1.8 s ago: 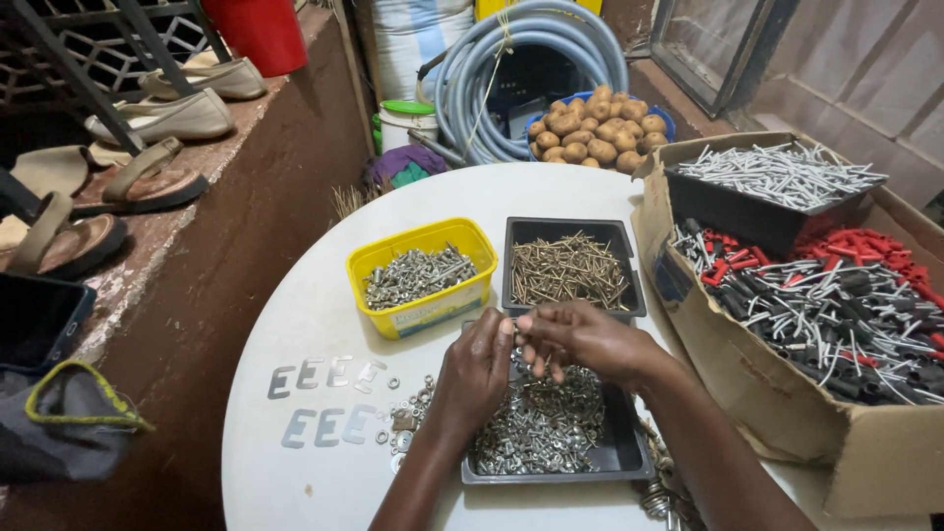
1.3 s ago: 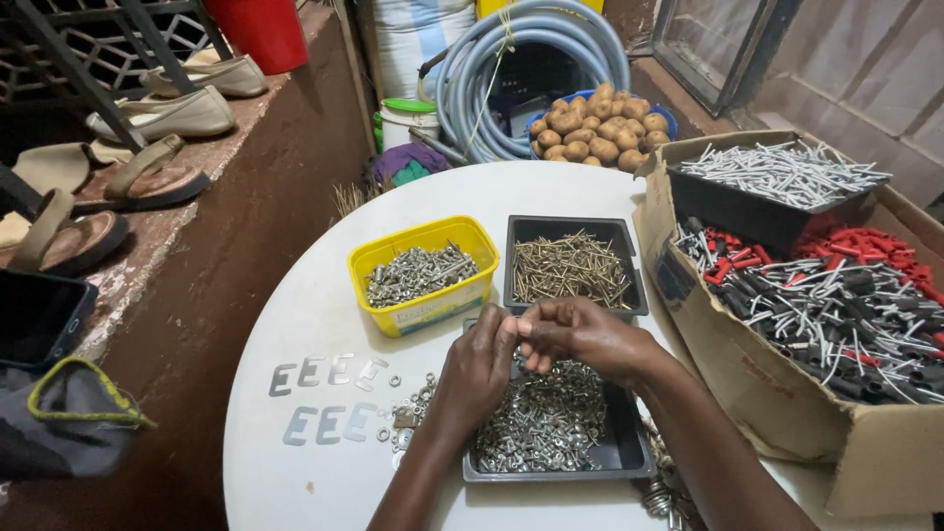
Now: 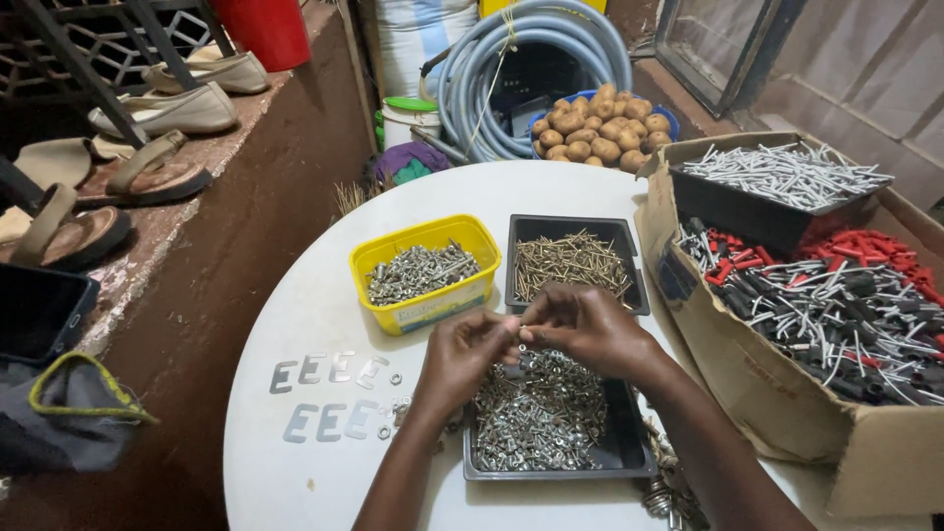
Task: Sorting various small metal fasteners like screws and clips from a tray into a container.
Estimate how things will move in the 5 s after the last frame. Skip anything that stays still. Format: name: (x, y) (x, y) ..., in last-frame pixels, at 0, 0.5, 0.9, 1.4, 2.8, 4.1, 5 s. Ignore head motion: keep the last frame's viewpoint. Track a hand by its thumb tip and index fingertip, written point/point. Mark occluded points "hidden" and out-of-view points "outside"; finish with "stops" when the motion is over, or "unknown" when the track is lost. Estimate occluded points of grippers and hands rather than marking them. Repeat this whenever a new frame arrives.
left hand: (513, 328)/(516, 326) (534, 340)/(526, 311) (511, 332)/(517, 345) (520, 322)/(517, 338) (511, 324)/(513, 325) (415, 317)/(414, 310) (448, 342)/(444, 345)
right hand: (524, 340)/(525, 325) (525, 344)/(527, 329) (520, 351)/(520, 342) (525, 305)/(518, 344) (519, 299)/(522, 325) (478, 337)/(484, 325) (553, 363)/(546, 356)

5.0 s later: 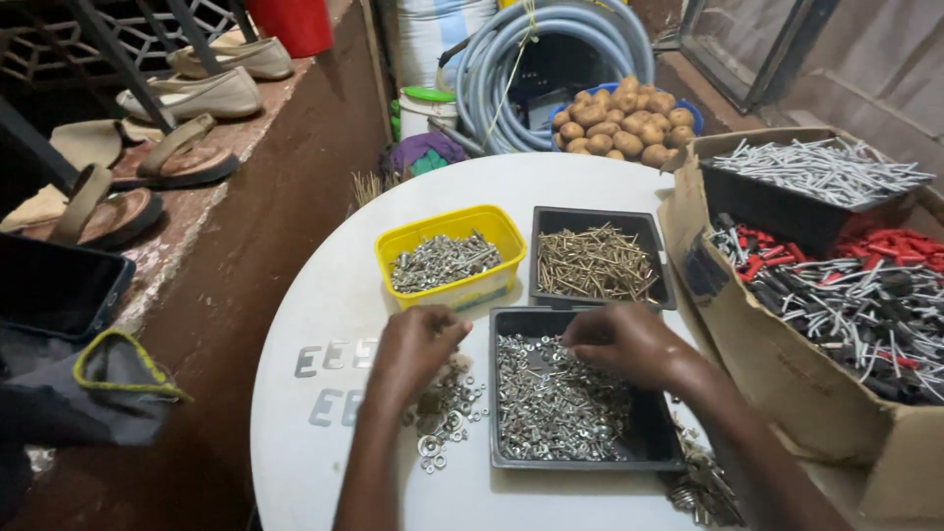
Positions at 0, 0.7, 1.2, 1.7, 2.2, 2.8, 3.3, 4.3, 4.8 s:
handful of small silver screws: hidden hidden (515, 331) (517, 340) (528, 351) (508, 354) (516, 350) (522, 349) (526, 350)
left hand: (470, 332)/(465, 334) (542, 375)/(538, 373) (511, 316)/(519, 307) (509, 301)/(529, 301) (529, 310)/(551, 311) (513, 307)/(531, 299) (531, 313)/(544, 296) (528, 313)/(551, 305) (532, 317)/(555, 313)
right hand: (574, 355)/(566, 348) (601, 294)/(591, 303) (543, 370)/(556, 359) (561, 365)/(555, 352) (595, 334)/(588, 326) (562, 368)/(563, 359) (573, 368)/(575, 359) (598, 347)/(592, 346) (598, 347)/(599, 344)

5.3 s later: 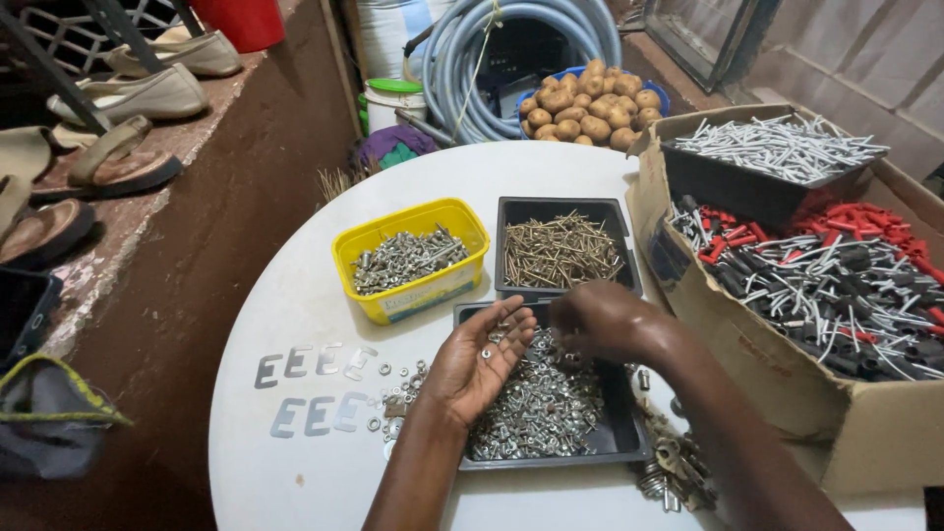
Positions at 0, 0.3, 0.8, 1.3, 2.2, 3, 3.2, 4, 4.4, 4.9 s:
right hand: (565, 351)/(562, 346) (547, 320)/(542, 316) (555, 355)/(555, 352) (557, 356)/(557, 348) (559, 322)/(555, 310) (569, 342)/(568, 343) (574, 338)/(572, 339) (565, 344)/(566, 345) (543, 322)/(540, 308) (560, 354)/(561, 344)

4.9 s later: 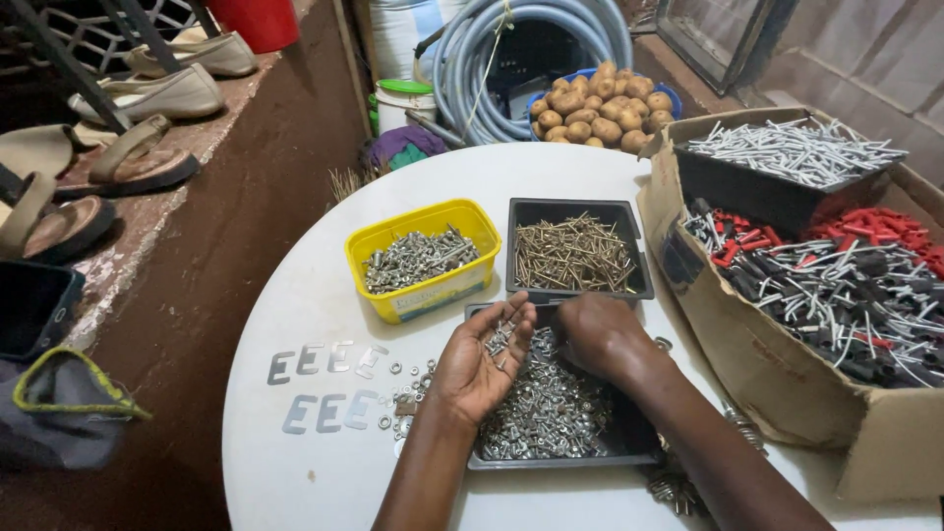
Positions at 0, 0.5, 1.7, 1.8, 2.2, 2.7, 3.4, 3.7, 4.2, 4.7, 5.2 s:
right hand: (568, 355)/(570, 344) (564, 342)/(569, 332) (564, 343)/(574, 337) (563, 321)/(575, 320) (562, 350)/(563, 342) (557, 348)/(564, 346) (555, 357)/(567, 348) (559, 351)/(575, 340) (579, 341)/(579, 335) (564, 335)/(571, 327) (559, 346)/(568, 336)

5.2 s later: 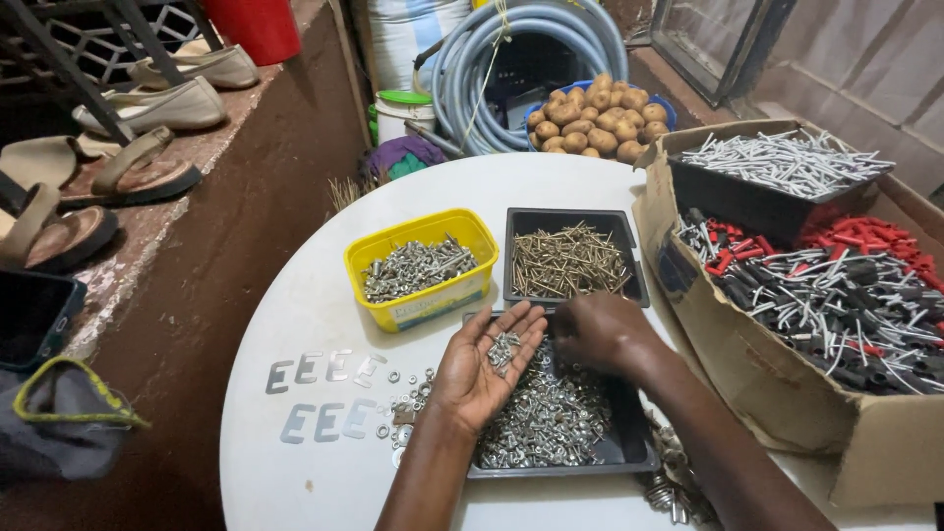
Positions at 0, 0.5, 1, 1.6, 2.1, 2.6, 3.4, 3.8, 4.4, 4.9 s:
small bunch of silver screws: hidden hidden hidden hidden hidden hidden (527, 318) (528, 328) (447, 328) (445, 327)
left hand: (487, 309)/(526, 307) (485, 314)/(511, 306) (400, 184)/(394, 213) (457, 295)/(476, 299) (446, 298)/(472, 303) (454, 299)/(484, 310) (452, 296)/(479, 290) (476, 312)/(516, 319) (441, 298)/(462, 279) (405, 294)/(456, 276)
right hand: (558, 353)/(567, 344) (541, 314)/(537, 279) (551, 346)/(541, 335) (480, 413)/(483, 383) (502, 351)/(491, 350) (478, 401)/(489, 380) (539, 305)/(531, 305) (544, 284)/(495, 297) (535, 367)/(531, 356) (523, 376)/(524, 367)

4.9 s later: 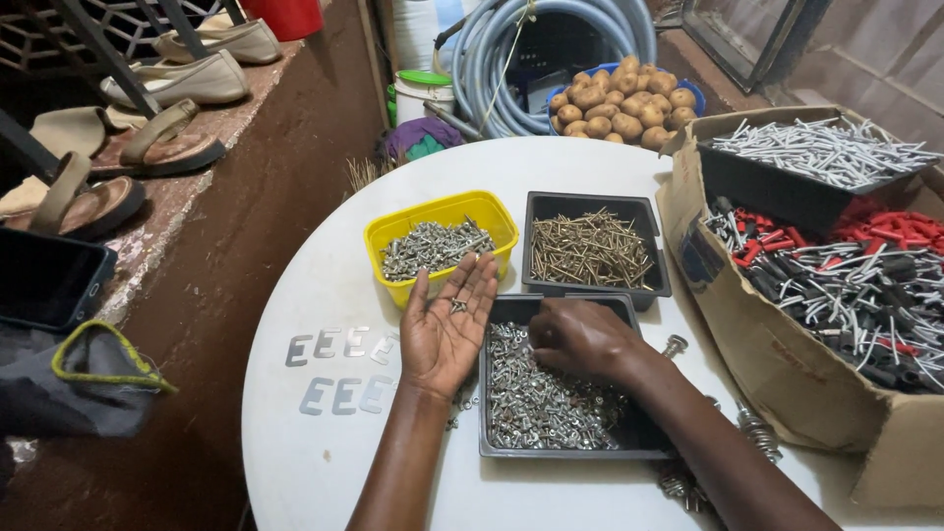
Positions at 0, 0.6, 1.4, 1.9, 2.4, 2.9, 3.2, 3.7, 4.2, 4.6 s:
small bunch of silver screws: (459, 307) (465, 305) (468, 312) (490, 322) (462, 313) (474, 312) (467, 313) (469, 307) (469, 305) (485, 314)
left hand: (420, 272)/(471, 257) (422, 268)/(480, 255) (456, 282)/(484, 273) (481, 283)/(518, 281) (467, 288)/(485, 273) (476, 290)/(495, 271) (466, 284)/(489, 270) (454, 283)/(481, 269) (452, 279)/(484, 269) (470, 283)/(505, 276)
right hand: (534, 359)/(535, 350) (533, 359)/(533, 348) (534, 356)/(532, 347) (538, 303)/(533, 295) (535, 321)/(536, 309) (532, 341)/(526, 333) (535, 336)/(530, 325) (538, 310)/(539, 294) (525, 351)/(516, 347) (541, 301)/(541, 291)

